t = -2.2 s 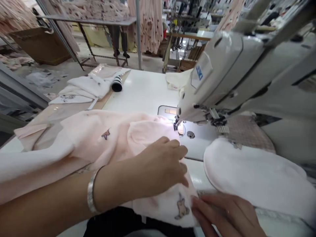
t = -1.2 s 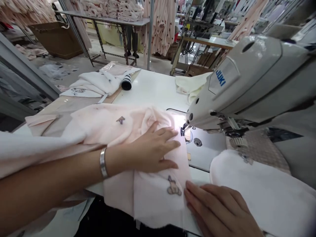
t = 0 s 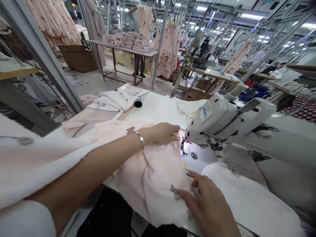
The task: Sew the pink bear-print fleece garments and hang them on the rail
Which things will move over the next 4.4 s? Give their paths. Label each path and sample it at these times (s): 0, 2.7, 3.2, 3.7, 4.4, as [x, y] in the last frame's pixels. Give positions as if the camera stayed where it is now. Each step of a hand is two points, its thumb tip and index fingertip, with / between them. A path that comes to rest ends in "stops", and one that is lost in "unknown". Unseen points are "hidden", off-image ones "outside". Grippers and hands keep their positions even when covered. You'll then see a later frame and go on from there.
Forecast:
pink bear-print fleece garment: [141, 165] [126, 152] [137, 152] [143, 160] [143, 142]
left hand: [179, 136]/[175, 135] [174, 143]/[177, 143] [187, 173]/[183, 155] [186, 163]/[181, 154] [180, 175]/[185, 165]

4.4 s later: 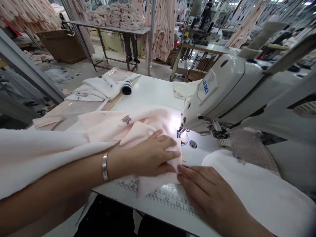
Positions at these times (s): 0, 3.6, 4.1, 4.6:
pink bear-print fleece garment: [131, 135] [55, 178] [108, 173] [125, 168]
left hand: [175, 169]/[181, 156] [145, 233]/[152, 234] [161, 132]/[165, 136] [167, 136]/[170, 140]
right hand: [190, 185]/[179, 180] outside/[198, 216] [164, 204]/[179, 170] [187, 220]/[182, 194]

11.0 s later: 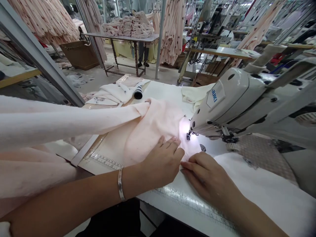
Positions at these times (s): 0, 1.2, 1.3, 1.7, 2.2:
pink bear-print fleece garment: [146, 132] [148, 123] stops
left hand: [179, 162]/[179, 159] [184, 142]/[185, 137] [183, 142]/[186, 136] [185, 144]/[187, 141] [188, 147]/[182, 150]
right hand: [186, 170]/[181, 167] [188, 152]/[185, 150] [188, 152]/[188, 155] [191, 157]/[188, 157] [205, 144]/[201, 146]

